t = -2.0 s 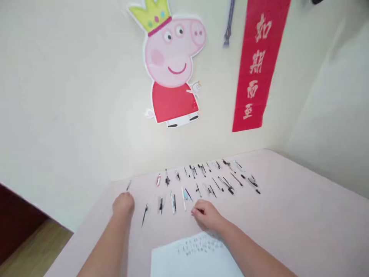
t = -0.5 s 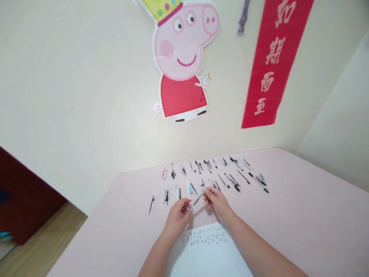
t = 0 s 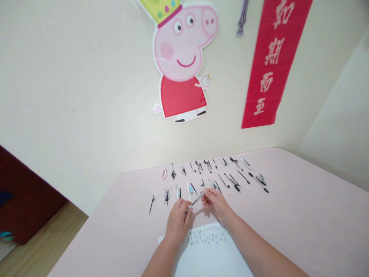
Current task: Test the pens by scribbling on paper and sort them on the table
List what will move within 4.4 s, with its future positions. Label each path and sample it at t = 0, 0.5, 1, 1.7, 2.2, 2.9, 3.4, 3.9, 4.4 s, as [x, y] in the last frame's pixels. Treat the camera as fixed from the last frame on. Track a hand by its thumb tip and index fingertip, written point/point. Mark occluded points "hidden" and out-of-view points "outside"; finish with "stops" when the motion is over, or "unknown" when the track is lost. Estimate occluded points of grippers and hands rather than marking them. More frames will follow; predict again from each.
right hand: [203, 190]/[202, 195] [202, 193]/[203, 198] [202, 193]/[203, 197] [199, 197]/[198, 197] [199, 198]/[196, 198] [198, 196]/[203, 208] [197, 199]/[202, 208] [196, 202]/[197, 200] [197, 200]/[200, 205]

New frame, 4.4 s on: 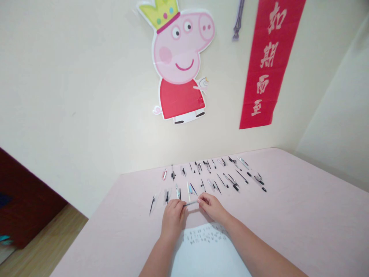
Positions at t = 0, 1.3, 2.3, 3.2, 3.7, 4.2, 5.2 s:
clear pen with black refill: [191, 203] [190, 203] [188, 201] [185, 198] stops
clear pen barrel: hidden hidden [197, 198] [203, 195] [194, 210] stops
left hand: [185, 207]/[187, 205] [184, 206]/[187, 205] [180, 205]/[183, 204] stops
right hand: [197, 200]/[200, 205] [197, 201]/[197, 199] [201, 198]/[200, 196] [207, 195]/[206, 195] [200, 211]/[197, 209] [201, 201]/[201, 200] [201, 201]/[201, 204]

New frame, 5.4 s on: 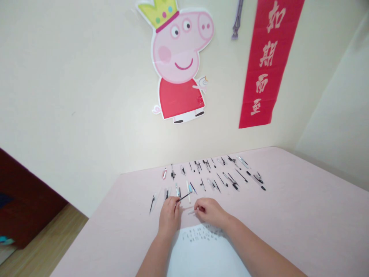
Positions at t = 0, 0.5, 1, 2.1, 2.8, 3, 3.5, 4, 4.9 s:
clear pen with black refill: [184, 197] [185, 197] [189, 205] [191, 213] [194, 207] stops
left hand: [178, 203]/[181, 201] [179, 203]/[181, 201] [185, 207]/[188, 207] [175, 202]/[178, 199] [184, 207]/[187, 204] [185, 208]/[187, 202] [184, 206]/[183, 198] [180, 202]/[180, 200] [191, 221]/[191, 217]
right hand: [199, 212]/[195, 213] [199, 203]/[199, 202] [194, 204]/[190, 204] [197, 211]/[195, 214] [199, 203]/[197, 207] [197, 202]/[193, 203] [192, 201]/[194, 204] [191, 203]/[191, 205] [195, 199]/[196, 202]

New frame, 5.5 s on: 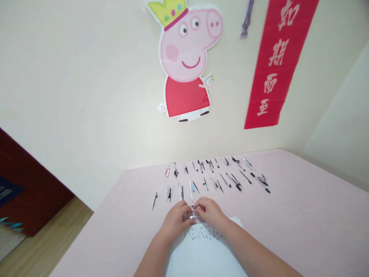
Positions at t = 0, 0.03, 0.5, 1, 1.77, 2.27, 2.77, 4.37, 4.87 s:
clear pen with black refill: [198, 205] [198, 205] [198, 205] [198, 205] [198, 205] [198, 205] [206, 204] [181, 214] [141, 218]
left hand: [194, 222]/[193, 216] [194, 222]/[192, 215] [193, 221]/[191, 215] [193, 220]/[190, 215] [187, 211]/[188, 212] [185, 207]/[187, 204] [203, 219]/[206, 209] [174, 224]/[182, 218] [136, 233]/[142, 223]
right hand: [197, 210]/[193, 210] [197, 211]/[193, 210] [196, 211]/[192, 214] [201, 212]/[194, 211] [211, 199]/[206, 197] [212, 195]/[209, 194] stops

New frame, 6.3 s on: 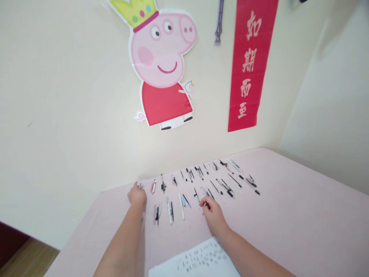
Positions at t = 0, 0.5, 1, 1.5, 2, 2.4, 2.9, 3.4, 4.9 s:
left hand: [141, 190]/[137, 183] [143, 182]/[140, 182] unknown

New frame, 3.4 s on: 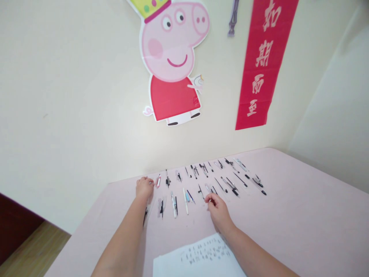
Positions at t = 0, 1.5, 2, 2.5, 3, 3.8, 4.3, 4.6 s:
left hand: [153, 184]/[153, 183] [147, 185]/[142, 182] [149, 188]/[146, 190] [149, 185]/[145, 186] [150, 183]/[145, 184] [213, 237]/[214, 239] [205, 237]/[208, 239] [205, 235]/[207, 235]

